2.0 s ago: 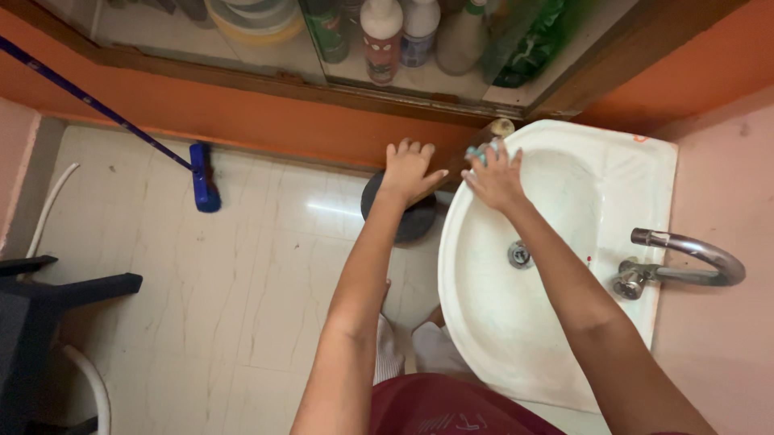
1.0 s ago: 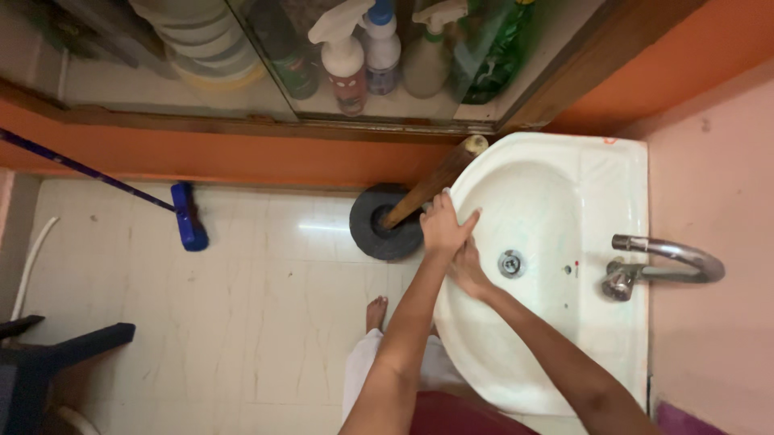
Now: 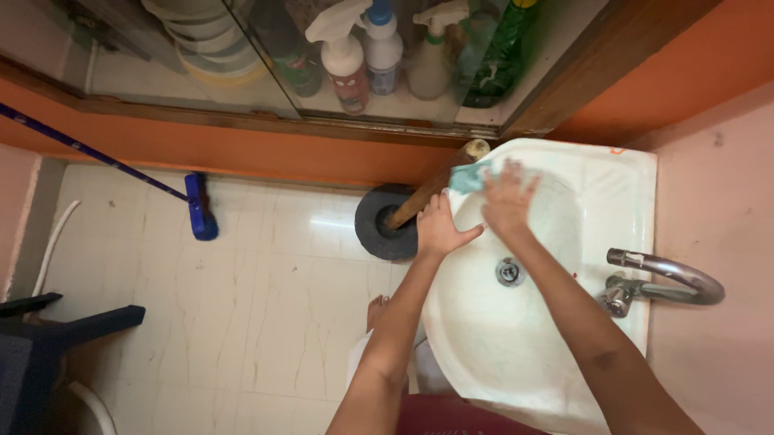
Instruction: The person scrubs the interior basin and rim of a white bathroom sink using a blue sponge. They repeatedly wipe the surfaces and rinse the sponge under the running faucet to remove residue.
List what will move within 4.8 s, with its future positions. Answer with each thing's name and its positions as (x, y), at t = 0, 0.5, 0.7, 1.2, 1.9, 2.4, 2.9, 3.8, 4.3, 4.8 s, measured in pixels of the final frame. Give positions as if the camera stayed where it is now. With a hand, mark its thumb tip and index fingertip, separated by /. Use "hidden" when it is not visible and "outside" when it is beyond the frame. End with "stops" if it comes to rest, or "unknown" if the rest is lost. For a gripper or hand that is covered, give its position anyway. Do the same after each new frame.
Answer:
blue sponge: (470, 178) (545, 158) (605, 174) (604, 178) (622, 174) (621, 169) (615, 177) (617, 220) (563, 175) (487, 166)
left hand: (484, 228)/(444, 191) (482, 228)/(445, 188) (481, 226)/(444, 187) (482, 224)/(448, 185) (484, 220)/(450, 180) (494, 218)/(454, 174) (495, 220)/(454, 175) (494, 221)/(455, 176) (475, 196)/(445, 177) (466, 207)/(439, 198)
right hand: (490, 205)/(498, 169) (502, 208)/(534, 160) (547, 198)/(599, 166) (549, 206)/(599, 172) (551, 198)/(613, 177) (570, 179)/(617, 167) (574, 183)/(598, 167) (555, 216)/(599, 206) (519, 223)/(539, 179) (463, 210)/(468, 171)

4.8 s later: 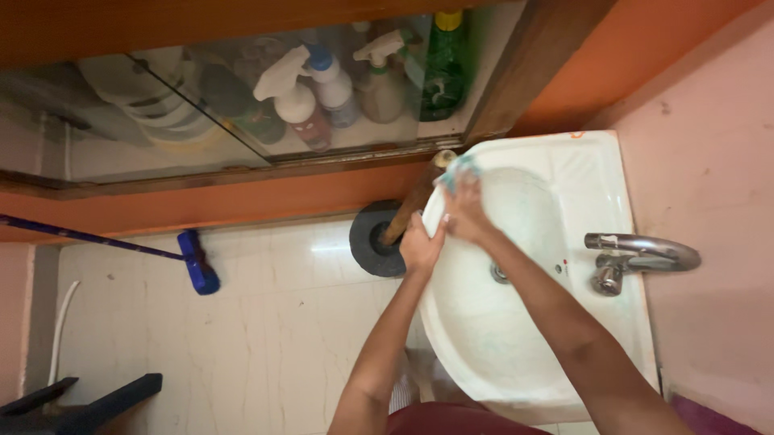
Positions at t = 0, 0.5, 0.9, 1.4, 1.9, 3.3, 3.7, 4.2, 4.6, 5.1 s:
blue sponge: (460, 172) (572, 173) (522, 165) (479, 160) (524, 158) (560, 158) (579, 164) (583, 153) (590, 202) (589, 182)
left hand: (446, 217)/(420, 212) (456, 222)/(424, 218) (458, 224)/(422, 219) (464, 226)/(422, 215) (464, 228)/(418, 210) (469, 228)/(425, 211) stops
right hand: (446, 217)/(442, 179) (514, 197)/(559, 156) (494, 214)/(508, 170) (467, 225)/(460, 176) (468, 193)/(500, 148) (518, 182)/(553, 154) (542, 183)/(578, 162) (536, 159)/(575, 139) (542, 211)/(575, 187) (540, 201)/(576, 170)

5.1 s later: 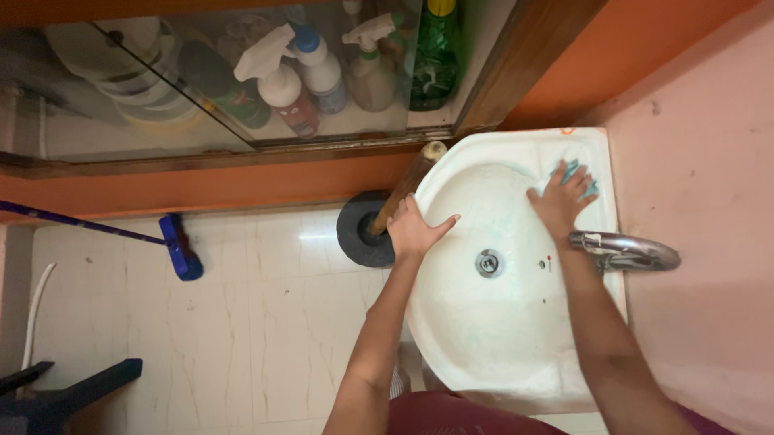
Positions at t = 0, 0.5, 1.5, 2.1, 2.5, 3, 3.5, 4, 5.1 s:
blue sponge: (577, 176) (571, 189) (503, 146) (491, 140) (460, 146) (438, 180) (413, 272) (485, 253) (490, 242)
left hand: (458, 219)/(412, 198) (457, 218)/(412, 196) (458, 214)/(416, 197) (456, 211)/(414, 194) (418, 210)/(400, 206) (369, 222)/(372, 224) (384, 230)/(381, 233) (420, 238)/(400, 243) (437, 244)/(398, 242)
right hand: (528, 194)/(565, 164) (518, 197)/(564, 169) (479, 188)/(481, 148) (465, 173)/(467, 142) (449, 188)/(442, 147) (441, 212)/(419, 189) (429, 290)/(405, 281) (460, 280)/(473, 249) (477, 258)/(488, 237)

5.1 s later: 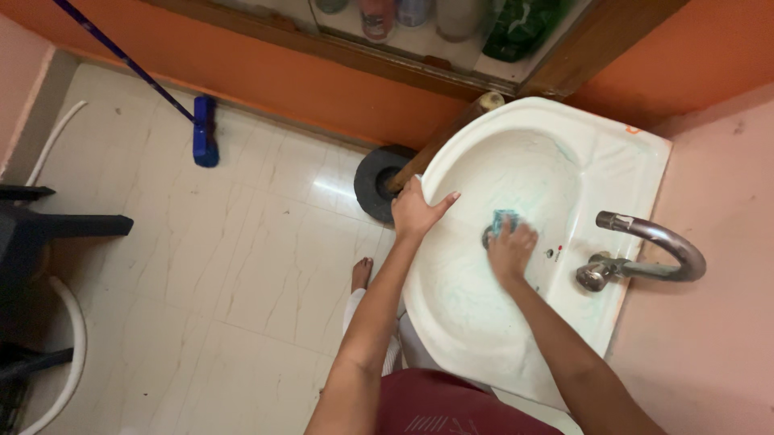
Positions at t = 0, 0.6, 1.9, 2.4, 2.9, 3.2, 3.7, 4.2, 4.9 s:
blue sponge: (507, 222) (499, 212) (531, 191) (439, 274) (448, 203) (474, 209) (528, 205) (479, 170) (534, 124)
right hand: (489, 234)/(507, 217) (484, 224)/(489, 212) (483, 225)/(514, 195) (437, 294)/(437, 258) (436, 245)/(444, 208) (474, 268)/(466, 230) (478, 210)/(511, 199) (456, 200)/(482, 166) (491, 168)/(510, 133)

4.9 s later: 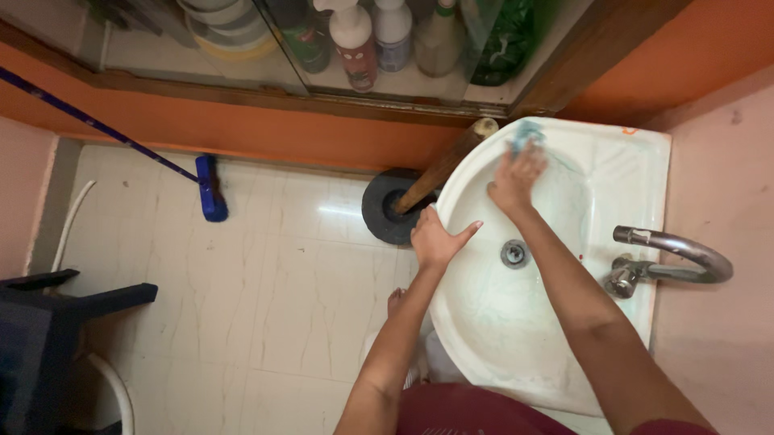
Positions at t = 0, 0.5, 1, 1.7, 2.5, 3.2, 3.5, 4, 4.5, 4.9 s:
blue sponge: (526, 137) (613, 152) (614, 161) (632, 175) (589, 214) (527, 287) (456, 302) (437, 268) (432, 252) (442, 172)
left hand: (479, 225)/(437, 216) (479, 226)/(437, 219) (480, 224)/(437, 218) (481, 225)/(439, 218) (483, 223)/(439, 213) (484, 221)/(441, 214) (468, 217)/(440, 218) (392, 219)/(397, 221) (373, 224)/(384, 224) (416, 215)/(418, 221)
right hand: (491, 186)/(504, 149) (550, 185)/(599, 151) (556, 181)/(602, 159) (569, 185)/(622, 171) (541, 239)/(571, 210) (512, 311)/(519, 281) (446, 312)/(461, 286) (425, 287)/(436, 257) (439, 278)/(428, 264) (433, 199)/(432, 183)

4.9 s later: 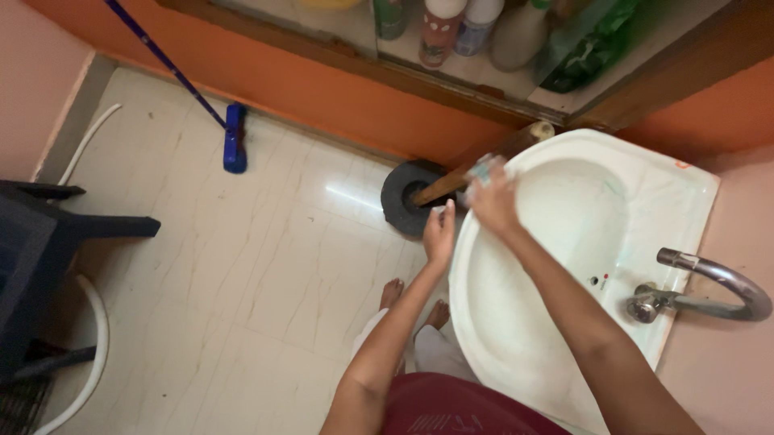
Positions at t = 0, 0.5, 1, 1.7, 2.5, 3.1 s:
blue sponge: (484, 172) (615, 148) (632, 160) (594, 165) (522, 223) (493, 232)
left hand: (450, 205)/(449, 213) (503, 234)/(470, 219) (506, 230)/(474, 211) (513, 238)/(476, 186) (515, 231)/(477, 185) (515, 229)/(477, 184)
right hand: (469, 195)/(471, 180) (582, 152)/(616, 140) (587, 176)/(628, 154) (560, 205)/(588, 162) (546, 243)/(557, 210) (499, 239)/(507, 228)

